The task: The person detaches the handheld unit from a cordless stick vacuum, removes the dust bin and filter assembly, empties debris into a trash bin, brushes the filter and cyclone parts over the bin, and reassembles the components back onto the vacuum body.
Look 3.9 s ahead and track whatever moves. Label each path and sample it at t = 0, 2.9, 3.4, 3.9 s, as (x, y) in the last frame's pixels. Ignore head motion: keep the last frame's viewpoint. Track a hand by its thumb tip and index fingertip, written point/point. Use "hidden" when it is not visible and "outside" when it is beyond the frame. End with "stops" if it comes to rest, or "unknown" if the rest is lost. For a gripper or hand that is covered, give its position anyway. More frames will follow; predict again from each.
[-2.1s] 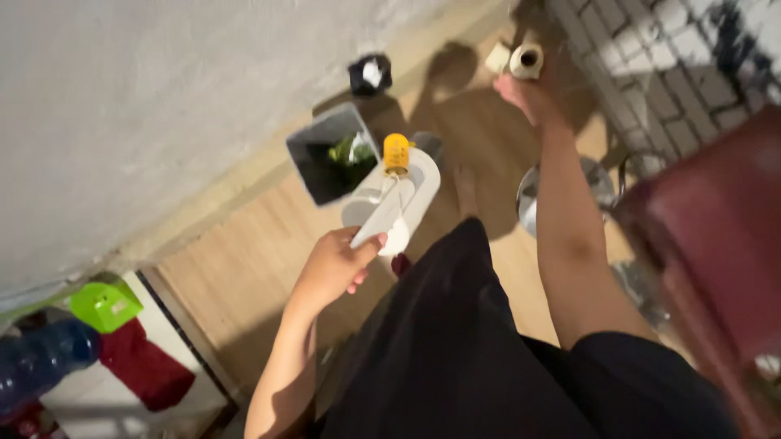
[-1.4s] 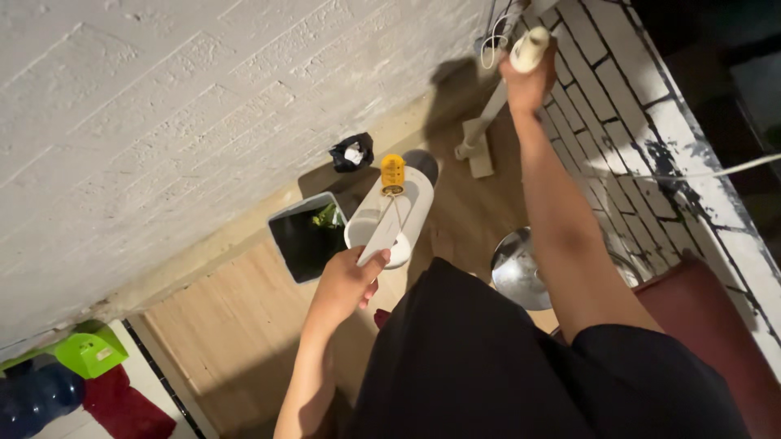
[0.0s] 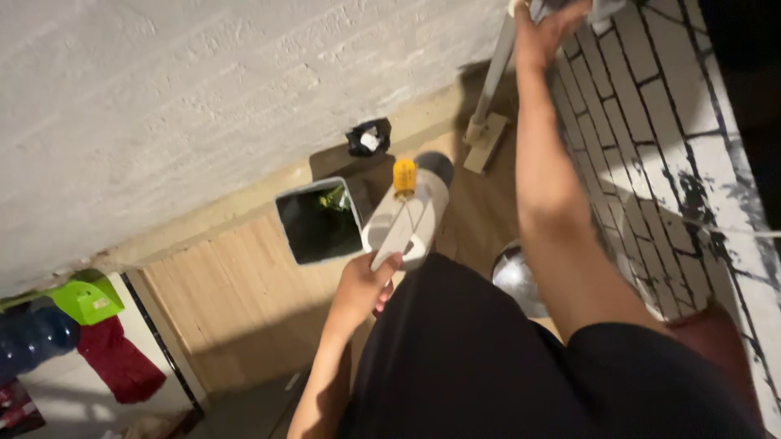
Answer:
white handheld vacuum body: (405, 219) (342, 382) (319, 405) (333, 397)
vacuum wand with floor head: (497, 67) (388, 409) (388, 409) hidden
clear gray dust cup: (433, 169) (354, 402) (335, 418) (377, 380)
red cyclone filter assembly: hidden (337, 391) (316, 409) hidden
left hand: (397, 254)/(399, 267) (388, 432)/(319, 356) outside/(287, 377) (398, 398)/(355, 328)

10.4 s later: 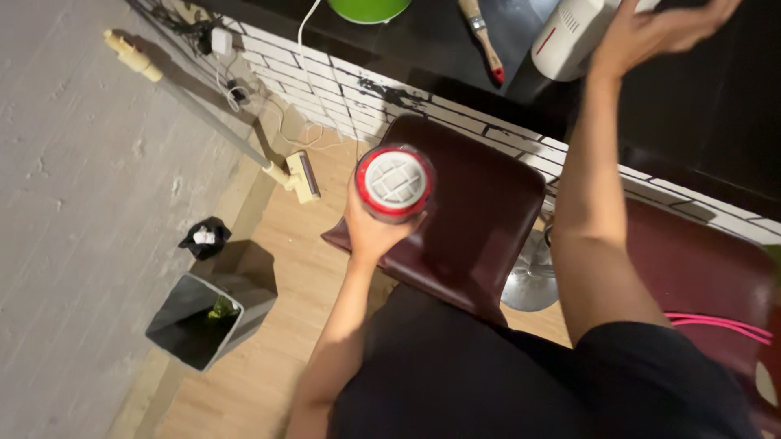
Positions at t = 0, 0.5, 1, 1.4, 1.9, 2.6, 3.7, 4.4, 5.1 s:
clear gray dust cup: (394, 193) (362, 187) (257, 287) (229, 342) (217, 372) (179, 357) (119, 382) (125, 377) (132, 368)
red cyclone filter assembly: (394, 180) (361, 175) (251, 276) (212, 344) (197, 378) (153, 368) (97, 382) (111, 373) (108, 368)
wooden-handled paintbrush: (481, 34) (489, 34) (223, 252) (150, 406) outside outside outside (23, 426) (29, 404)
left hand: (424, 211)/(371, 162) (392, 204)/(318, 166) (296, 278)/(213, 287) (265, 333)/(186, 358) (249, 365)/(174, 385) (210, 356)/(154, 365) (154, 362)/(70, 407) (153, 355)/(79, 398) (168, 346)/(90, 394)
right hand: outside (489, 44)/(503, 31) (269, 262)/(277, 236) (236, 363)/(180, 353) (215, 400)/(164, 392) (159, 382)/(101, 397) (112, 403)/(63, 384) (134, 386)/(93, 366) (133, 371)/(111, 345)

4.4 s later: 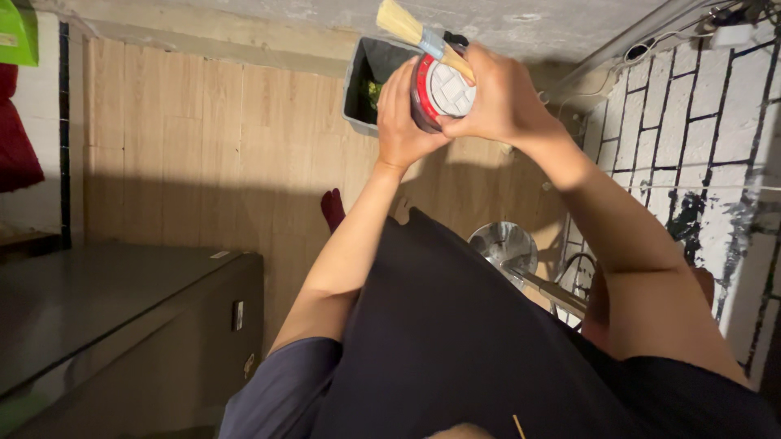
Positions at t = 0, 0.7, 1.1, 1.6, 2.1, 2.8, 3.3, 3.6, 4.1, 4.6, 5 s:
clear gray dust cup: (434, 98) (431, 94) (415, 76) (388, 81) (382, 98) (372, 106) (377, 123) (379, 114) (375, 114) (365, 121) (371, 120)
red cyclone filter assembly: (448, 88) (451, 82) (434, 66) (407, 71) (404, 81) (410, 82) (407, 89) (409, 88) (407, 97) (402, 122) (410, 98)
wooden-handled paintbrush: (431, 44) (446, 36) (445, 20) (425, 32) (446, 62) (450, 74) (433, 80) (434, 78) (424, 85) (410, 103) (446, 87)
left hand: (454, 115)/(414, 62) (451, 118)/(406, 63) (433, 103)/(394, 50) (397, 107)/(369, 58) (392, 119)/(364, 77) (386, 125)/(353, 92) (387, 112)/(373, 120) (366, 91)/(389, 105) (353, 95)/(381, 106) (343, 105)/(373, 114) (372, 106)/(371, 112)
right hand: (442, 119)/(465, 74) (450, 109)/(480, 80) (434, 85)/(454, 60) (407, 80)/(424, 64) (418, 81)/(427, 78) (420, 82)/(430, 89) (407, 91)/(422, 91) (408, 92)/(424, 91) (400, 103)/(419, 91) (392, 130)/(411, 122) (422, 86)/(419, 92)

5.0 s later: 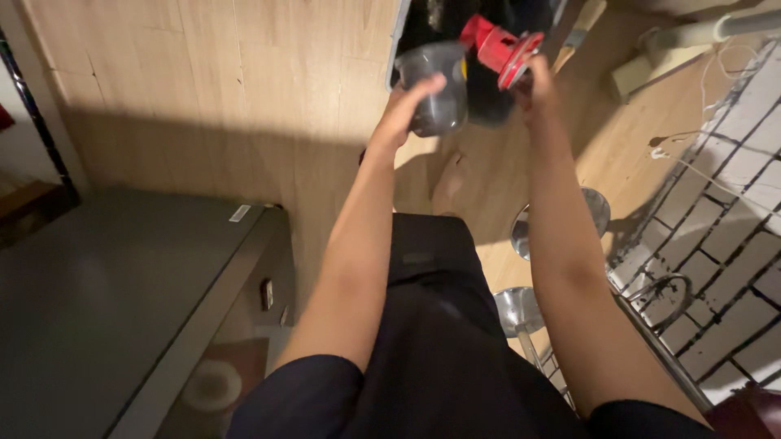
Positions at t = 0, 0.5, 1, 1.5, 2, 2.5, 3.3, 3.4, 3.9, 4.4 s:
clear gray dust cup: (434, 89) (455, 81) (446, 88) (421, 79) (472, 127) (719, 346) outside outside outside outside
red cyclone filter assembly: (503, 51) (519, 38) (493, 80) (489, 76) (529, 36) (609, 15) (779, 319) outside outside outside
wooden-handled paintbrush: (574, 40) (609, 23) (512, 52) (549, 46) (603, 43) (714, 79) outside outside outside outside
left hand: (439, 77)/(434, 64) (464, 117)/(429, 43) (459, 116)/(408, 49) (436, 114)/(380, 52) (480, 146)/(415, 82) (618, 257)/(602, 151) outside outside (666, 433)/(758, 426) outside
right hand: (530, 36)/(519, 35) (543, 37)/(542, 48) (462, 95)/(493, 85) (497, 60)/(500, 72) (575, 46)/(565, 73) (649, 91)/(627, 94) outside/(778, 292) outside outside (778, 262)/(748, 222)

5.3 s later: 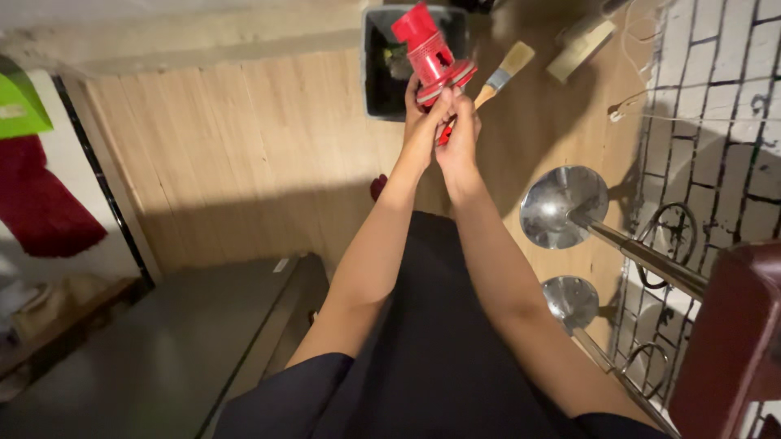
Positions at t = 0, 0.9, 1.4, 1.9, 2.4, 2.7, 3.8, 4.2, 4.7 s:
red cyclone filter assembly: (431, 57) (407, 70) (394, 77) (393, 72) (388, 76) (387, 80) (388, 91) (387, 88) (395, 82)
wooden-handled paintbrush: (495, 82) (459, 61) (441, 62) (439, 63) (431, 59) (430, 71) stops
left hand: (447, 83)/(417, 65) (407, 65)/(381, 83) (396, 64)/(373, 79) (410, 67)/(361, 64) (414, 74)/(366, 67) (414, 76)/(365, 74) (356, 85)/(407, 84) (351, 83)/(409, 83) (402, 72)/(383, 68)
right hand: (461, 82)/(449, 83) (486, 82)/(485, 76) (471, 70)/(465, 60) (465, 67)/(462, 59) (453, 63)/(451, 60) (452, 73)/(449, 69) (449, 72)/(444, 68) (451, 72)/(446, 68) (460, 69)/(454, 58)

